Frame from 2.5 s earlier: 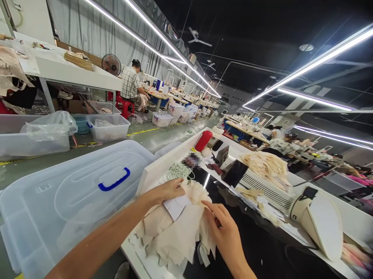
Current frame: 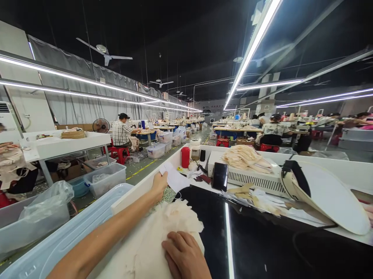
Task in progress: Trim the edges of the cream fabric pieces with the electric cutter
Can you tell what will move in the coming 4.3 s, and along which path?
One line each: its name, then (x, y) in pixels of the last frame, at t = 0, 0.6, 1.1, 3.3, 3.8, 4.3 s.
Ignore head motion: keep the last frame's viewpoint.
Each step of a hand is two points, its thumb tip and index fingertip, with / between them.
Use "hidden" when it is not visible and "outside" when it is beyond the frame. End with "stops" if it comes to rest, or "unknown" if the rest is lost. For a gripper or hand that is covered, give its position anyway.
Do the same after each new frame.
pile of cream fabric pieces: (157, 240) (163, 239) (157, 249) (171, 243) (168, 240) (159, 225)
white paper slip: (174, 177) (180, 188) stops
left hand: (173, 167)/(172, 167) (186, 195)/(186, 189) (163, 208)/(170, 209) (165, 244)/(170, 228) (164, 258)/(184, 233) (155, 236)/(169, 218)
right hand: (167, 249)/(163, 247) (165, 250)/(163, 248) (182, 243)/(172, 234) unknown

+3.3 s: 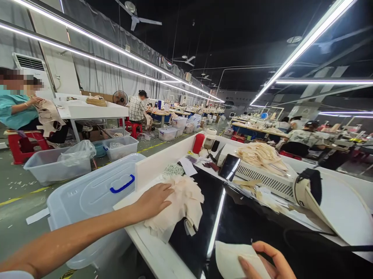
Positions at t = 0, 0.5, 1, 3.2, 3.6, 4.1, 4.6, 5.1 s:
pile of cream fabric pieces: (175, 203) (172, 200) (167, 189) (163, 190) stops
single cream fabric piece: hidden hidden (238, 271) outside (215, 239) (211, 232) (220, 246) (220, 248)
left hand: (170, 202)/(175, 193) (168, 212)/(186, 199) (162, 196)/(175, 187) (217, 275)/(206, 278) (202, 218)/(203, 222) (216, 248)/(229, 255) (225, 273)/outside outside

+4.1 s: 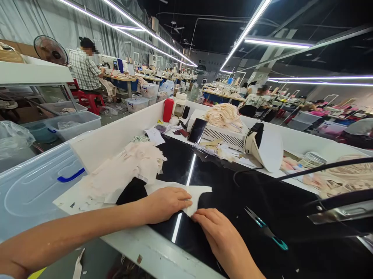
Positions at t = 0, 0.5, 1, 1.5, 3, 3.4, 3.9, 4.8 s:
single cream fabric piece: (178, 194) (186, 202) (185, 203) (184, 202) (180, 199) stops
black electric cutter: (347, 209) (359, 211) (333, 234) (318, 241) (295, 230) (295, 231) (290, 229) (296, 229)
left hand: (182, 205)/(193, 206) (189, 221)/(202, 226) (207, 242)/(201, 242) (209, 239)/(204, 240) (211, 230)/(210, 232) (207, 230)/(211, 237) (202, 229)/(208, 240) (199, 229)/(206, 238)
right hand: (206, 218)/(192, 216) (306, 211)/(344, 191) (275, 216)/(303, 197) (266, 224)/(290, 207) (258, 221)/(279, 206) (258, 220)/(277, 206) (258, 220)/(278, 206) (260, 217)/(280, 205)

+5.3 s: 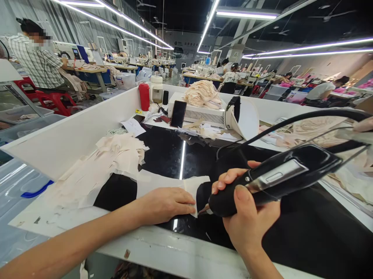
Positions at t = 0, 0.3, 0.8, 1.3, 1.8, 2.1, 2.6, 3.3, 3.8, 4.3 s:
single cream fabric piece: (169, 184) (169, 184) (169, 184) (170, 187) (159, 193) stops
black electric cutter: (273, 179) (271, 181) (268, 181) (268, 192) (287, 170) (288, 172) (287, 172) (284, 171) (309, 174) (287, 172)
left hand: (187, 208)/(196, 215) (187, 209)/(196, 216) (187, 210)/(196, 217) (186, 212)/(194, 220) (192, 214)/(204, 218) (208, 219)/(211, 210) (205, 217)/(208, 208) stops
right hand: (232, 181)/(250, 166) (228, 181)/(247, 166) (227, 181)/(244, 165) (229, 192)/(246, 174) (253, 167)/(271, 156) (252, 168)/(270, 157) (250, 169)/(270, 159) (248, 168)/(266, 159) (270, 170)/(288, 160) (252, 169)/(270, 159)

